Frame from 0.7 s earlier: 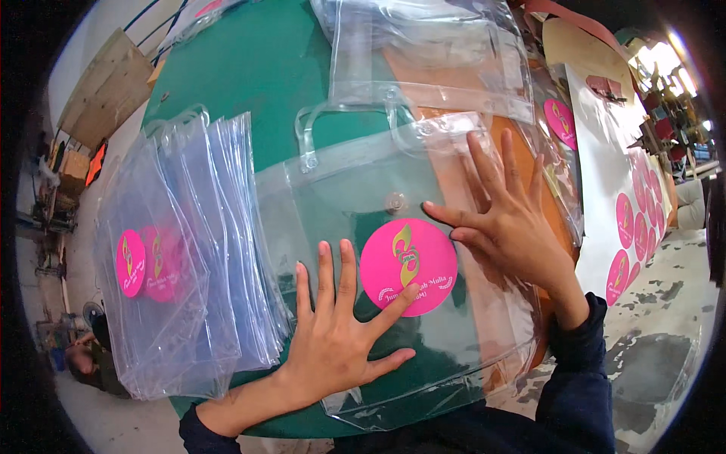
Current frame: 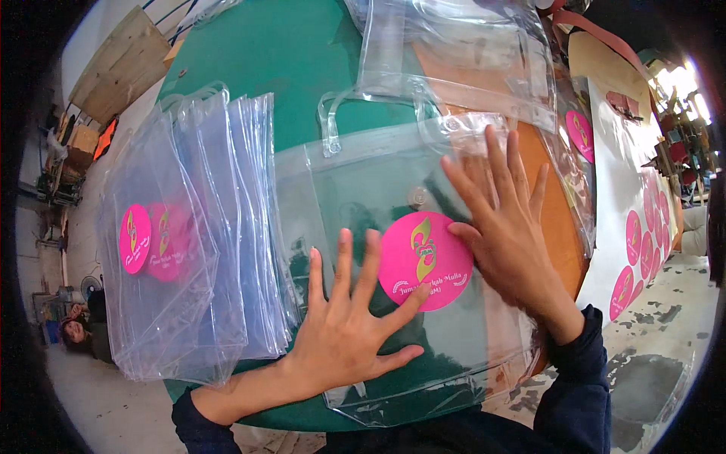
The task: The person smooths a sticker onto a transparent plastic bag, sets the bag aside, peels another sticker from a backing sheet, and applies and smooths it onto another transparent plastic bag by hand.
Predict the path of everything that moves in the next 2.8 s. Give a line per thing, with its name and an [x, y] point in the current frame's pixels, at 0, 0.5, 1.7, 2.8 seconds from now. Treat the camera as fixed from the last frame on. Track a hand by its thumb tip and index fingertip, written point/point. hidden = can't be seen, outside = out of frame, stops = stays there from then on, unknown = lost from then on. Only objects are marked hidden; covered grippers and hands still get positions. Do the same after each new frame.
left hand: [417, 347]/[424, 285] [414, 350]/[405, 320] [407, 337]/[403, 318] [407, 340]/[402, 317]
right hand: [452, 223]/[446, 159] [418, 271]/[397, 247] [425, 259]/[408, 248] [453, 258]/[432, 237]

